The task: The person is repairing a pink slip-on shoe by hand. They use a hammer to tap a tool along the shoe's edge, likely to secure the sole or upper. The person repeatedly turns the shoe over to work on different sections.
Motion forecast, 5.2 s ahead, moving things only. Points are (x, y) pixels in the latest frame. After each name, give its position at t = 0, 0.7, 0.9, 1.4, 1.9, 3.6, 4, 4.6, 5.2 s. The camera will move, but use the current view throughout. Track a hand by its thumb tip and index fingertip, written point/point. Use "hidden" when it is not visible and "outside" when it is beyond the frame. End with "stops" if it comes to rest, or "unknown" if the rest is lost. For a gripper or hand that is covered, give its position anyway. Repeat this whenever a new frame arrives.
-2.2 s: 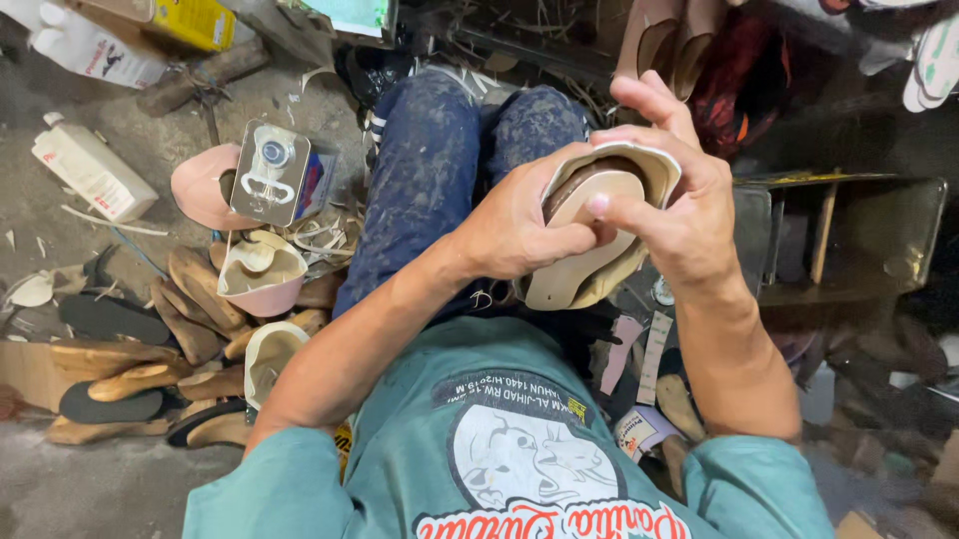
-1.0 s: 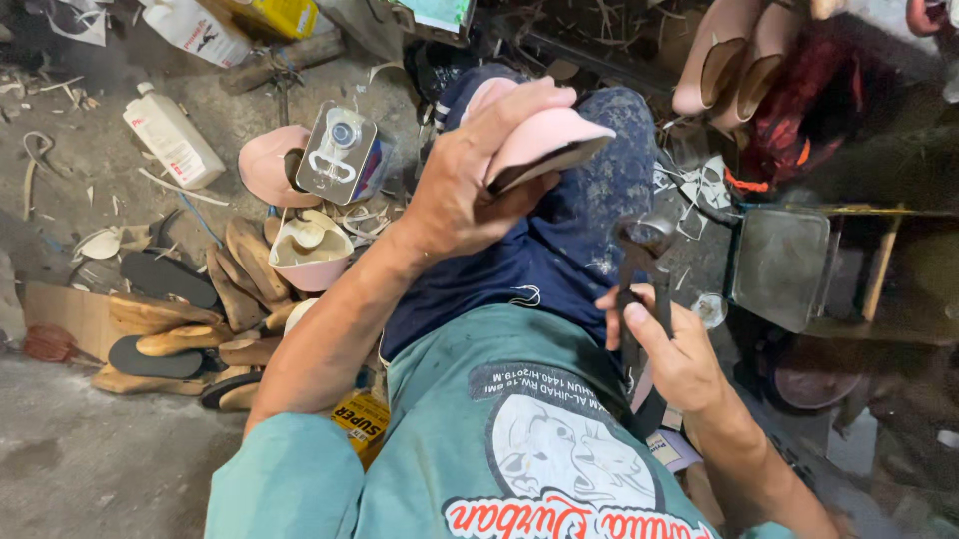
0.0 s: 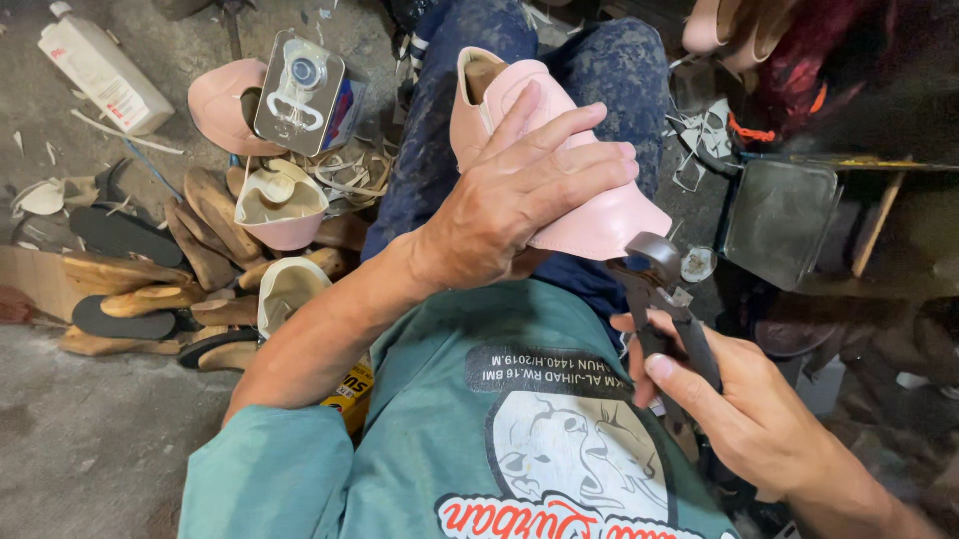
pink slip-on shoe on a last: (551, 157) (545, 84) (553, 54) (536, 73) (519, 3) (539, 179) (543, 161) (570, 160) (570, 148)
dark metal lasting pincers: (662, 307) (649, 232) (640, 201) (629, 219) (615, 155) hidden hidden (619, 295) (619, 295)
cobbler's hammer with wooden handle: outside outside outside outside outside outside outside (719, 124) (711, 147)
left hand: (573, 217)/(625, 177) (567, 161)/(592, 57) (579, 122)/(596, 23) (558, 143)/(552, 13) (537, 80)/outside (567, 289)/(599, 245) (605, 283)/(592, 210) (602, 81)/(612, 66) (581, 85)/(614, 63)
right hand: (659, 371)/(627, 355) (632, 282)/(628, 335) (633, 242)/(620, 277) (598, 215)/(594, 230) (591, 171)/(586, 203) outside outside (679, 156)/(688, 134) (669, 147)/(678, 130)

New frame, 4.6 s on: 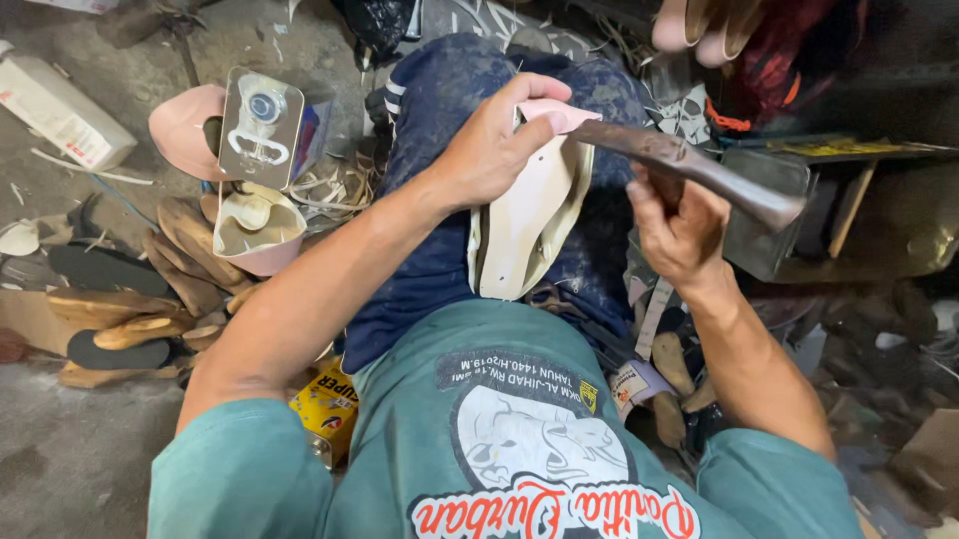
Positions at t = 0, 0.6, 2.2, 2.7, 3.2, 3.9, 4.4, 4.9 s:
cobbler's hammer with wooden handle: (674, 168) (668, 188) (588, 275) stops
left hand: (557, 127)/(569, 105) (537, 130)/(569, 103) (545, 130)/(553, 72) (538, 128)/(549, 75) (535, 128)/(548, 63) (533, 156)/(558, 77) (536, 151)/(565, 80) (536, 156)/(570, 93)
right hand: (640, 190)/(649, 169) (629, 186)/(638, 166) outside unknown

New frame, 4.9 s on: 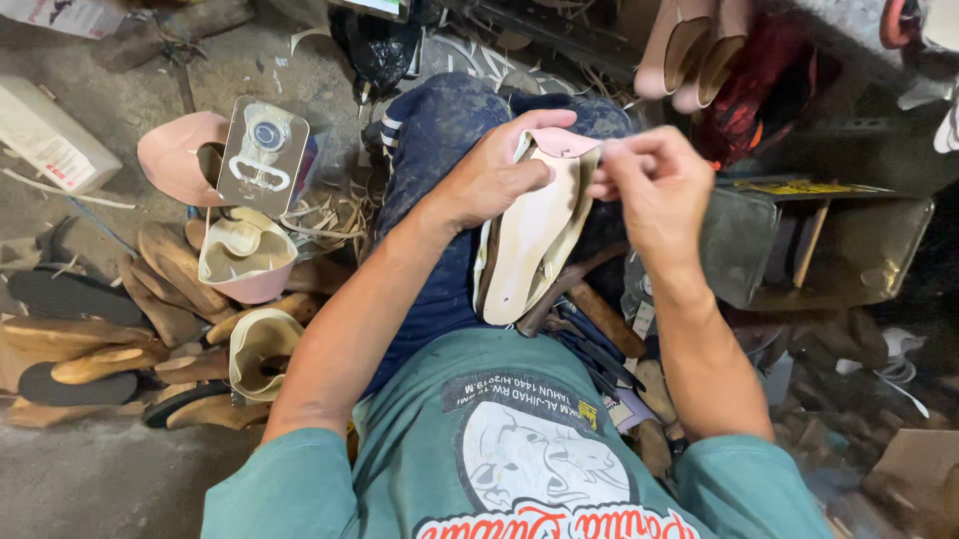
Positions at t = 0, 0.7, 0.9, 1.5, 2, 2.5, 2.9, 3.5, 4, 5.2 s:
pink slip-on shoe on a last: (535, 225) (538, 231) (535, 233) (541, 235) (521, 180) (519, 224) (541, 280) (555, 255) (572, 249) (580, 263)
dark metal lasting pincers: (592, 344) (592, 344) (592, 344) (592, 344) (592, 344) (592, 344) (592, 344) (592, 344) (573, 329) (659, 372)
cobbler's hammer with wooden handle: (590, 299) (680, 205) (675, 177) (695, 158) outside (807, 68) stops
left hand: (548, 188)/(578, 133) (548, 190)/(581, 140) (546, 194)/(574, 148) (550, 205)/(557, 130) (427, 195)/(503, 173) (497, 247)/(554, 232) (514, 240)/(561, 240) (561, 308)/(571, 207) (590, 298)/(605, 227) (575, 321)/(642, 257)
right hand: (610, 152)/(614, 154) (634, 227)/(664, 201) (634, 202)/(635, 180) (653, 183)/(664, 180) outside (593, 355)/(624, 320) (539, 370)/(609, 347) (550, 318)/(604, 201) (581, 353)/(594, 339) (653, 405)/(653, 408)

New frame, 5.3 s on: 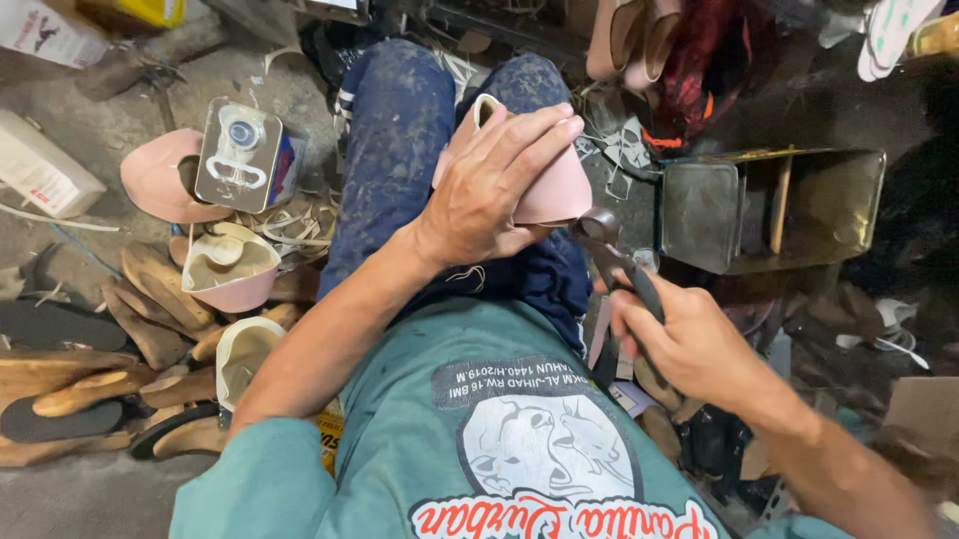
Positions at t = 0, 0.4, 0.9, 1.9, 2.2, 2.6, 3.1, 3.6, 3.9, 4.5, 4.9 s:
pink slip-on shoe on a last: (524, 165) (524, 117) (478, 85) (479, 156) (484, 172) (488, 167) (484, 123) (482, 151) (486, 154) (498, 107) (493, 135)
dark metal lasting pincers: (617, 266) (582, 205) (605, 263) (573, 241) (569, 256) (571, 242) (560, 178) (601, 217) (600, 224) (598, 159) (575, 199)
left hand: (551, 231)/(572, 132) (541, 165)/(547, 70) (395, 94)/(327, 13) (507, 211)/(517, 133) (505, 174)/(529, 142) (504, 200)/(524, 132) (506, 160)/(532, 103) (500, 201)/(528, 125) (507, 182)/(535, 137) (535, 143)/(553, 82) (521, 178)/(551, 106)
right hand: (625, 309)/(615, 322) (574, 231)/(562, 247) (595, 297)/(576, 257) (570, 272)/(560, 259) (569, 294)/(571, 277) (585, 286)/(577, 263) (570, 221)/(554, 206) (605, 248)/(613, 251) (605, 260)/(608, 264) (590, 199)/(573, 184) (578, 240)/(580, 208)

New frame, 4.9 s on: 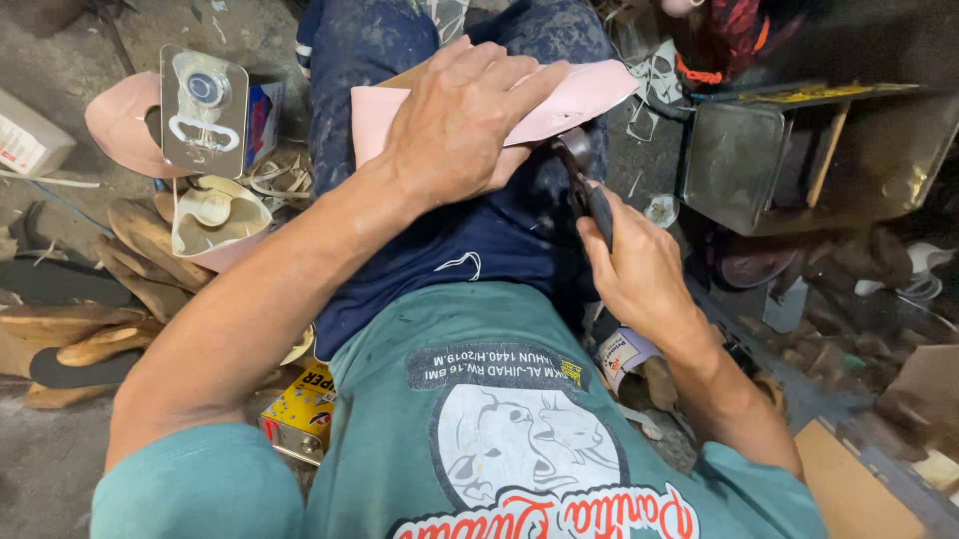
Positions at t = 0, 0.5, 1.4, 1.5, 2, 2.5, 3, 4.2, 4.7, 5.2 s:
pink slip-on shoe on a last: (491, 112) (490, 121) (493, 103) (489, 102) (480, 99) (484, 113) (493, 92) (481, 108) (471, 110) (464, 98)
dark metal lasting pincers: (587, 187) (586, 188) (579, 178) (577, 170) (587, 181) (598, 160) (597, 140) (549, 289) (533, 276) (533, 276)
left hand: (525, 163)/(564, 78) (532, 159)/(552, 83) (534, 160)/(551, 65) (540, 133)/(547, 62) (537, 120)/(544, 73) (534, 138)/(553, 74) (538, 115)/(548, 71) (570, 114)/(541, 87) (551, 129)/(531, 15) (539, 119)/(519, 7)
right hand: (588, 233)/(593, 193) (581, 237)/(590, 247) (585, 209)/(583, 200) (581, 205)/(588, 205) (603, 233)/(598, 190) (609, 218)/(612, 201) (600, 186)/(609, 190) (557, 321)/(562, 277) outside outside

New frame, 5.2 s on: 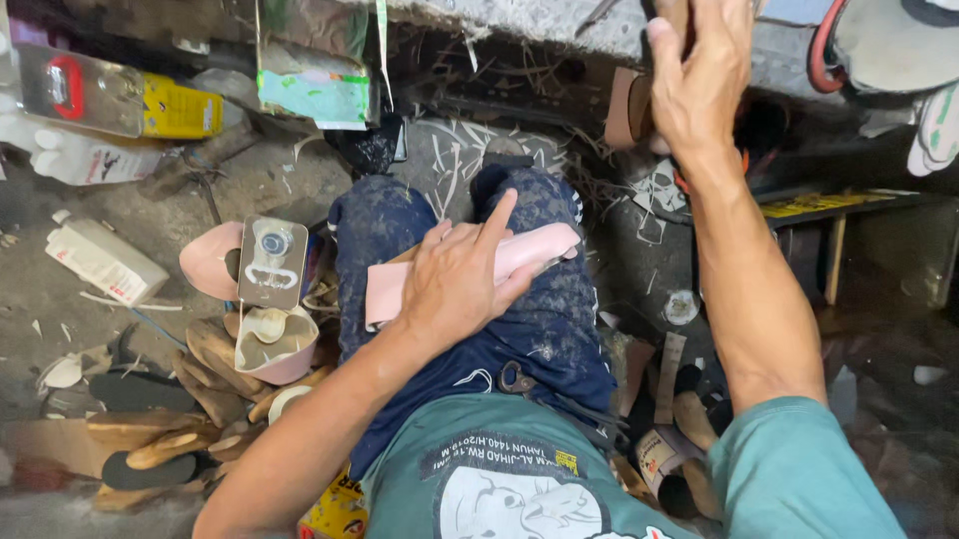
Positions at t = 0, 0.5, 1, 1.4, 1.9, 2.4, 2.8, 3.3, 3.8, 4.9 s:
cobbler's hammer with wooden handle: (670, 18) (630, 319) (588, 298) (607, 287) (612, 303) (584, 375) stops
left hand: (533, 280)/(511, 204) (525, 256)/(527, 238) (518, 261)/(525, 238) (516, 278)/(532, 238) (510, 293)/(524, 232) (535, 295)/(527, 252) (534, 291)/(526, 250) (539, 284)/(528, 244) (539, 291)/(527, 244) (548, 297)/(531, 246)
right hand: (664, 34)/outside (604, 326)/(607, 318) (564, 309)/(560, 291) (579, 291)/(575, 273) (585, 319)/(572, 373) (678, 218)/(675, 211) outside outside (566, 265)/(564, 266) (552, 289)/(558, 293)

